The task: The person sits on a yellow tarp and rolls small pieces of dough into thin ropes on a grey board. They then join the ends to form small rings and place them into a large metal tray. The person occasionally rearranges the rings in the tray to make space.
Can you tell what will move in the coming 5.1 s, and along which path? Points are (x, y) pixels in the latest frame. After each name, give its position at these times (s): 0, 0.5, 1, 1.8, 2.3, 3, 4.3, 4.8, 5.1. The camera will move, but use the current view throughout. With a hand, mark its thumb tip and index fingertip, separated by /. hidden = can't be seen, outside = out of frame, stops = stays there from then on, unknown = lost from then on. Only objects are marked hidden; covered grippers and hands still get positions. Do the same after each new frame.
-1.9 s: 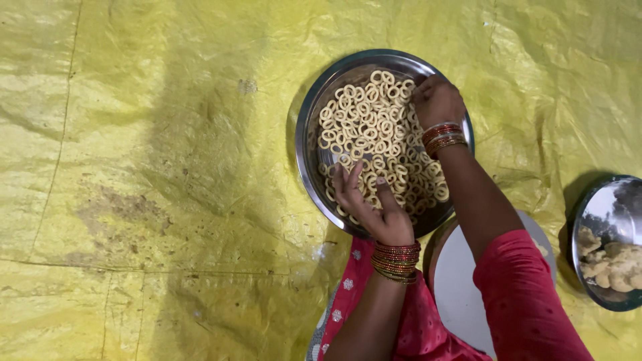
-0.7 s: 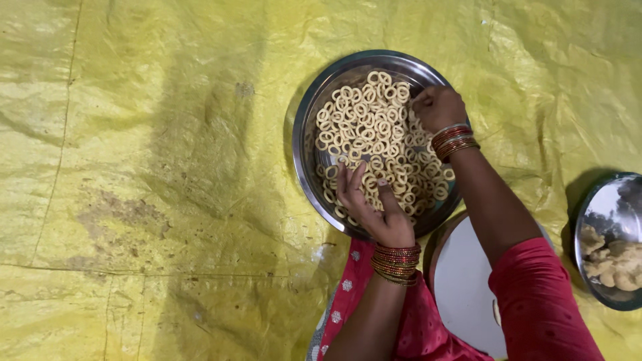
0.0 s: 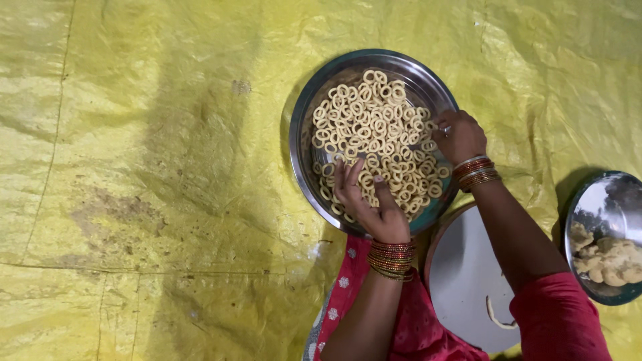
thin dough rope: (494, 317) (494, 317) (494, 317) (494, 317) (494, 317) (494, 317) (504, 301) (501, 315) (518, 314)
small dough ring: (444, 131) (443, 99) (420, 116) (440, 105) stops
left hand: (375, 177)/(359, 160) (376, 178)/(362, 160) (376, 177)/(361, 160) (379, 179)/(364, 161) (390, 178)/(381, 165) (465, 232)/(479, 223) (478, 287)/(485, 276) (502, 281)/(506, 267) (507, 272)/(512, 256)
right hand: (434, 133)/(437, 123) (447, 98)/(448, 93) (412, 128)/(417, 112) (449, 96)/(443, 89) (498, 236)/(509, 219) (506, 300)/(510, 290) (500, 318)/(502, 305) (493, 312)/(497, 303) (510, 313)/(514, 303)

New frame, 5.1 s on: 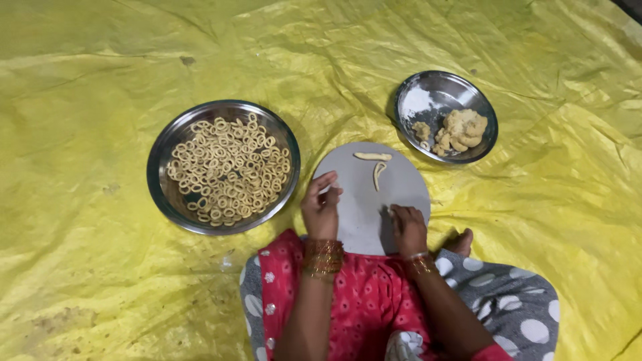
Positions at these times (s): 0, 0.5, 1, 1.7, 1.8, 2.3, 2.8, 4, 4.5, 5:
thin dough rope: (390, 212) hidden hidden hidden hidden (388, 200) (388, 200) (372, 209) (372, 203) (372, 198)
right hand: (390, 216)/(390, 207) (377, 170)/(408, 156) (377, 179)/(409, 170) (372, 186)/(396, 169) (372, 192)/(384, 186) (391, 169)/(391, 164) (395, 174)/(393, 170) (351, 234)/(375, 209) (344, 212)/(373, 189) (339, 221)/(366, 195)

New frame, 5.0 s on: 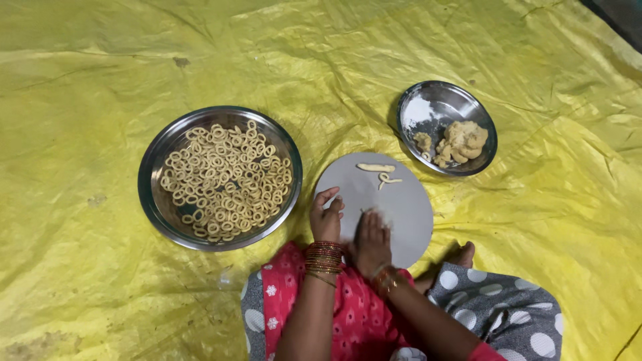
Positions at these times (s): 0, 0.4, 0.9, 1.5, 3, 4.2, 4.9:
thin dough rope: (376, 211) (376, 206) (375, 215) (377, 223) (403, 214) (402, 224) (411, 219)
right hand: (344, 235)/(370, 208) (362, 219)/(389, 198) (357, 237)/(386, 215) (361, 246)/(388, 223) (429, 209)/(455, 201) (357, 231)/(382, 206) (363, 206)/(389, 186)

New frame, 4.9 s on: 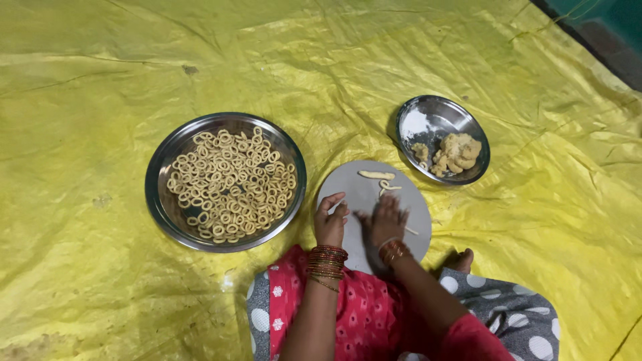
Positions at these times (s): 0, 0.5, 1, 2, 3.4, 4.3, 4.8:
thin dough rope: (403, 226) (389, 231) (381, 212) (373, 220) (385, 220) (390, 214) (383, 233)
right hand: (357, 214)/(382, 194) (345, 235)/(363, 208) (365, 216)/(389, 197) (354, 245)/(378, 216) (368, 250)/(394, 222) (378, 237)/(405, 216) (383, 267)/(404, 240)

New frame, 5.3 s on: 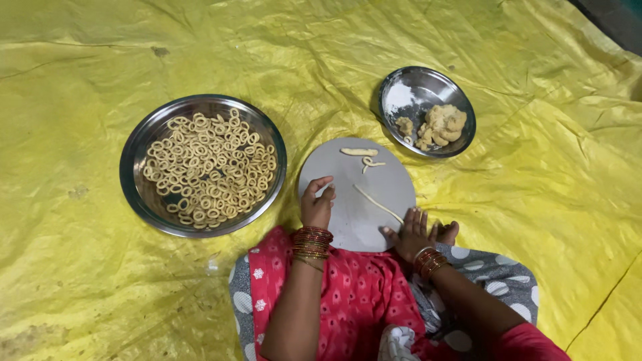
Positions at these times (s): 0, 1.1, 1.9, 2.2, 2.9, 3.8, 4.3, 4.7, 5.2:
thin dough rope: (382, 207) (379, 206) (372, 213) (375, 214) (374, 220) (378, 220) (371, 232) (373, 227) (387, 212)
left hand: (332, 188)/(331, 181) (332, 188)/(331, 181) (333, 189)/(333, 182) (332, 190)/(332, 183) (333, 196)/(333, 191) (358, 196)/(360, 193) (367, 223)/(367, 220) (364, 218)/(367, 211) (371, 224)/(369, 216)
right hand: (379, 232)/(408, 212) (374, 233)/(401, 213) (366, 248)/(384, 221) (367, 249)/(387, 222) (418, 199)/(432, 188) (398, 214)/(397, 205) (379, 242)/(370, 220) (372, 241)/(366, 226) (398, 220)/(391, 209)

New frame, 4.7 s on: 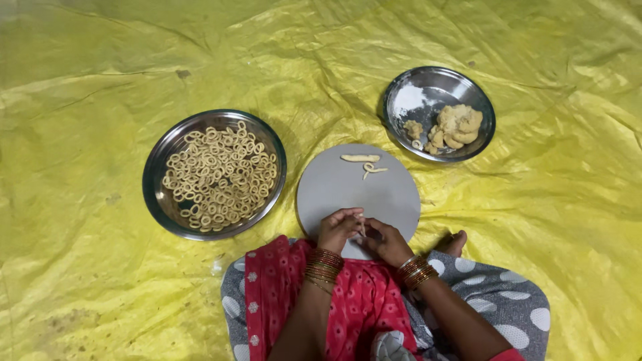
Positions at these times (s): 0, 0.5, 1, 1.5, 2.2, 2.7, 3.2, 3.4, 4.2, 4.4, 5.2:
thin dough rope: (362, 227) (377, 211) (386, 218) (375, 222) (375, 224) (373, 224) (364, 221) (361, 218) (363, 217) (361, 219) (366, 220)
left hand: (355, 218)/(360, 211) (363, 224)/(364, 215) (373, 237)/(375, 232) (364, 220)/(361, 205) (368, 225)/(373, 210) (370, 227)/(372, 212) (365, 223)/(364, 207) (360, 216)/(358, 206) stops
right hand: (363, 240)/(358, 225) (391, 220)/(383, 208) (397, 212)/(391, 206) (380, 227)/(375, 221) (379, 228)/(373, 225) (381, 229)/(379, 221) (387, 220)/(384, 210) (381, 226)/(379, 213) (380, 227)/(377, 211) (377, 226)/(373, 210) (375, 219)/(366, 215)

